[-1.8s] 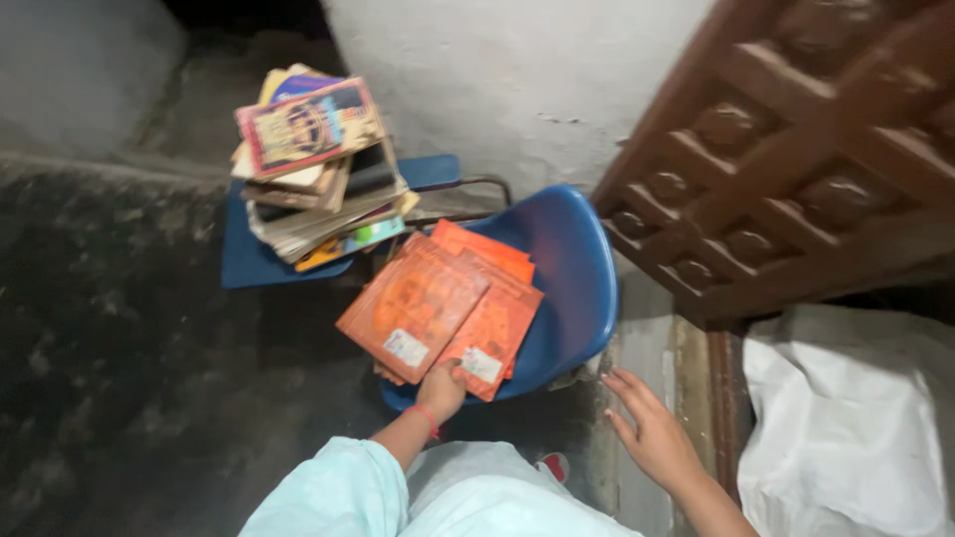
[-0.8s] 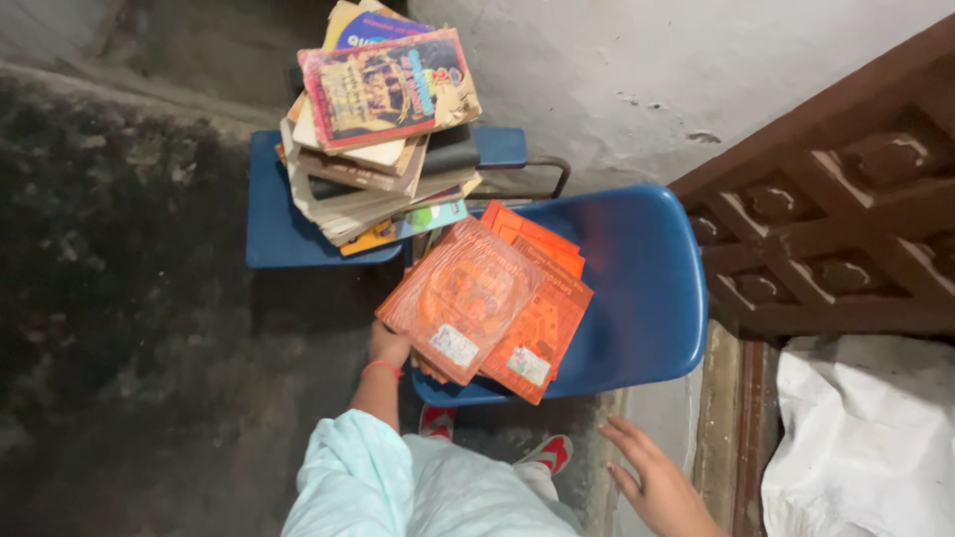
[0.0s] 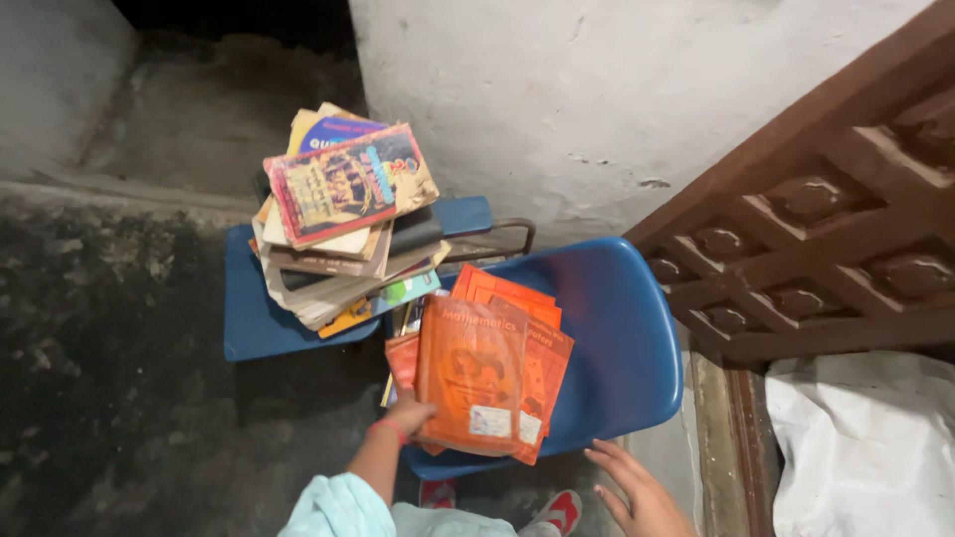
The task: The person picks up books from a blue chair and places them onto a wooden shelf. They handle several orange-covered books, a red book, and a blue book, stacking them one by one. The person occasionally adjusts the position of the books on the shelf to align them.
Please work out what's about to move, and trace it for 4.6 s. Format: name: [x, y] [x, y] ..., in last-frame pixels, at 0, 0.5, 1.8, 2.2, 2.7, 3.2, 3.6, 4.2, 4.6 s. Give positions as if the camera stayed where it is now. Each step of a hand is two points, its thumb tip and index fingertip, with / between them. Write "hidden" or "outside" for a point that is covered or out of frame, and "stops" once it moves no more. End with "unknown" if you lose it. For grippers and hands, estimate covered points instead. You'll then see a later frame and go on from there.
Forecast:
orange Mathematics book: [472, 373] [563, 368] outside outside outside outside outside outside outside
left hand: [438, 407]/[430, 392] [533, 418]/[528, 382] outside outside outside outside outside outside outside
right hand: [598, 491]/[586, 451] [621, 459]/[601, 447] outside outside outside outside outside outside outside

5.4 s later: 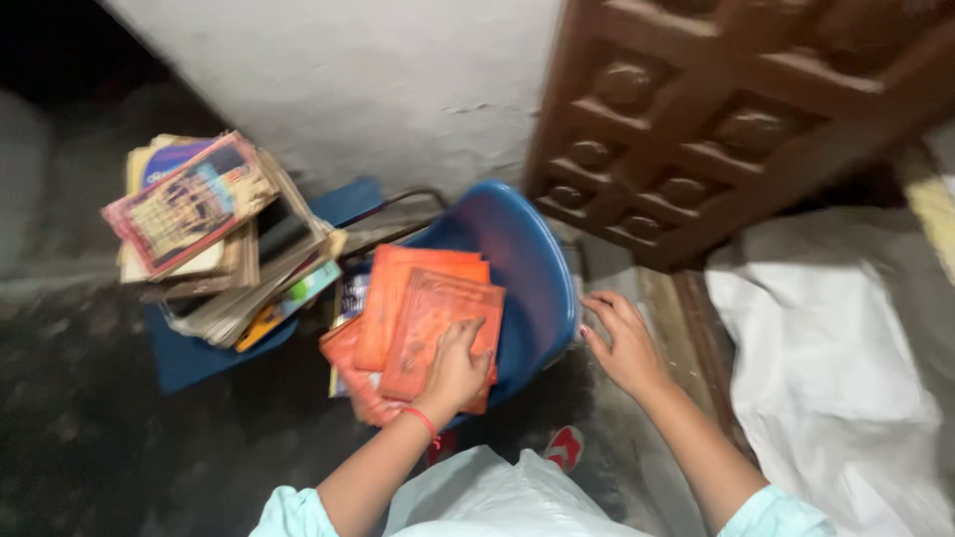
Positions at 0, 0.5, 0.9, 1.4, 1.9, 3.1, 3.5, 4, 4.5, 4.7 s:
orange Computers book: [440, 336] [440, 336] [447, 341] [452, 331] [458, 347] outside outside outside outside outside
left hand: [487, 353]/[481, 318] [395, 400]/[386, 388] [394, 392]/[376, 376] [426, 360]/[430, 361] [445, 377]/[456, 382] [865, 361]/[871, 336] outside outside outside outside
right hand: [584, 330]/[586, 301] [482, 361]/[476, 340] [475, 368]/[471, 350] [476, 381]/[482, 391] [486, 362]/[489, 346] outside outside outside outside outside

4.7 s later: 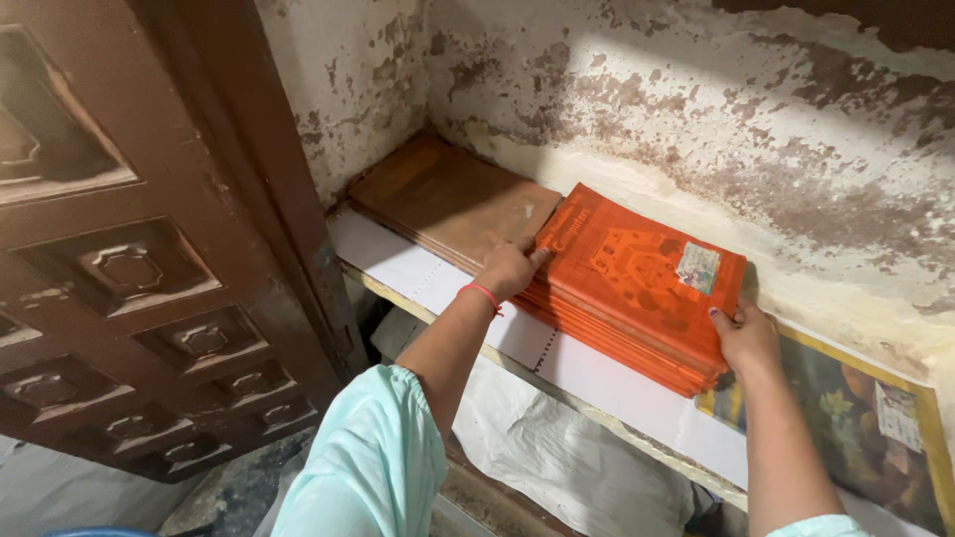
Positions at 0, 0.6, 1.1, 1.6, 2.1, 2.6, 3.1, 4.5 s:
orange Computers book: [639, 276] [611, 273] stops
orange Hindi book with grid pattern: outside outside outside outside outside outside outside [403, 428]
left hand: [548, 249]/[536, 242] [440, 344]/[428, 314] outside outside outside outside outside [196, 515]/[209, 471]
right hand: [715, 313]/[734, 299] [626, 368]/[644, 336] [332, 500]/[327, 464] outside outside outside outside [474, 474]/[467, 433]

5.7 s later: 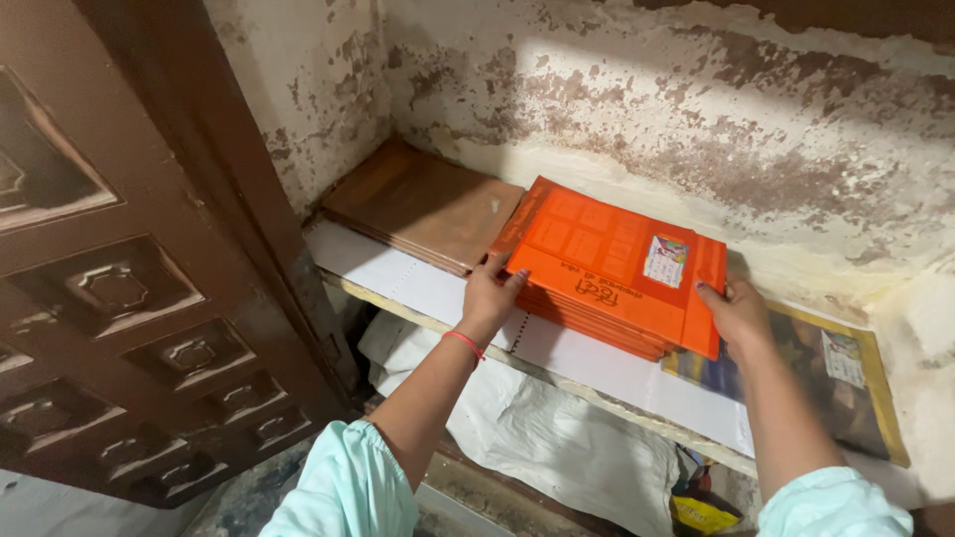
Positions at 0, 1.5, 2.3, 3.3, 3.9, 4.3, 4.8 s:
orange Hindi book with grid pattern: [619, 265] [602, 251] [578, 234] stops
left hand: [524, 273]/[511, 254] [497, 251]/[483, 235] outside outside outside outside outside
right hand: [700, 285]/[703, 276] [682, 273]/[704, 256] [316, 527]/[298, 500] outside outside outside outside

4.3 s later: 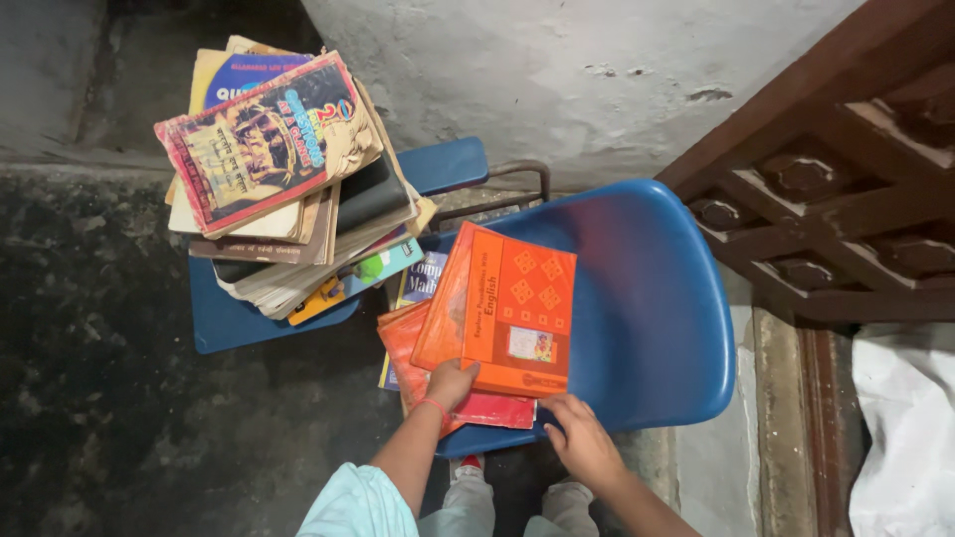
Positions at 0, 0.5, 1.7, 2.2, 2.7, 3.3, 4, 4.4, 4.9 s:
orange English book: [518, 313] [562, 326] outside outside outside outside outside outside outside
left hand: [478, 365]/[473, 365] [532, 368]/[542, 362] [836, 498]/[843, 448] outside outside outside outside outside outside
right hand: [548, 427]/[544, 402] [596, 380]/[567, 377] outside outside outside outside outside outside outside

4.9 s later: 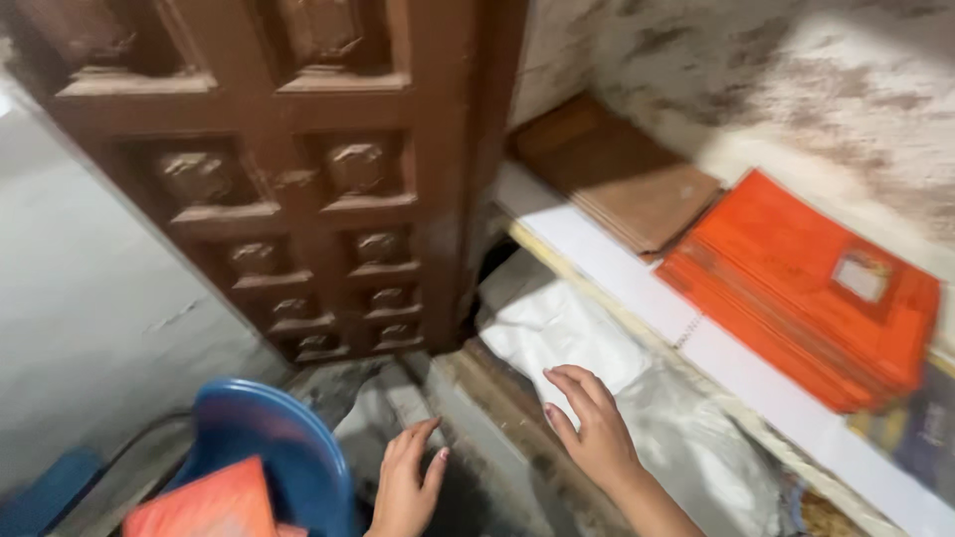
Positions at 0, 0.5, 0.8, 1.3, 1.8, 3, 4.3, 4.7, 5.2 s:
orange book with hexagon picture: [206, 510] [206, 510] [206, 510] [206, 510] [200, 523] [258, 499] [829, 348] [843, 306] [855, 291]
left hand: [446, 451]/[438, 417] outside outside outside outside outside [709, 302]/[715, 268] [767, 270]/[750, 233] [773, 262]/[766, 222]
right hand: [555, 403]/[554, 371] outside/[325, 507] outside outside outside outside/[235, 518] outside outside [925, 402]/outside

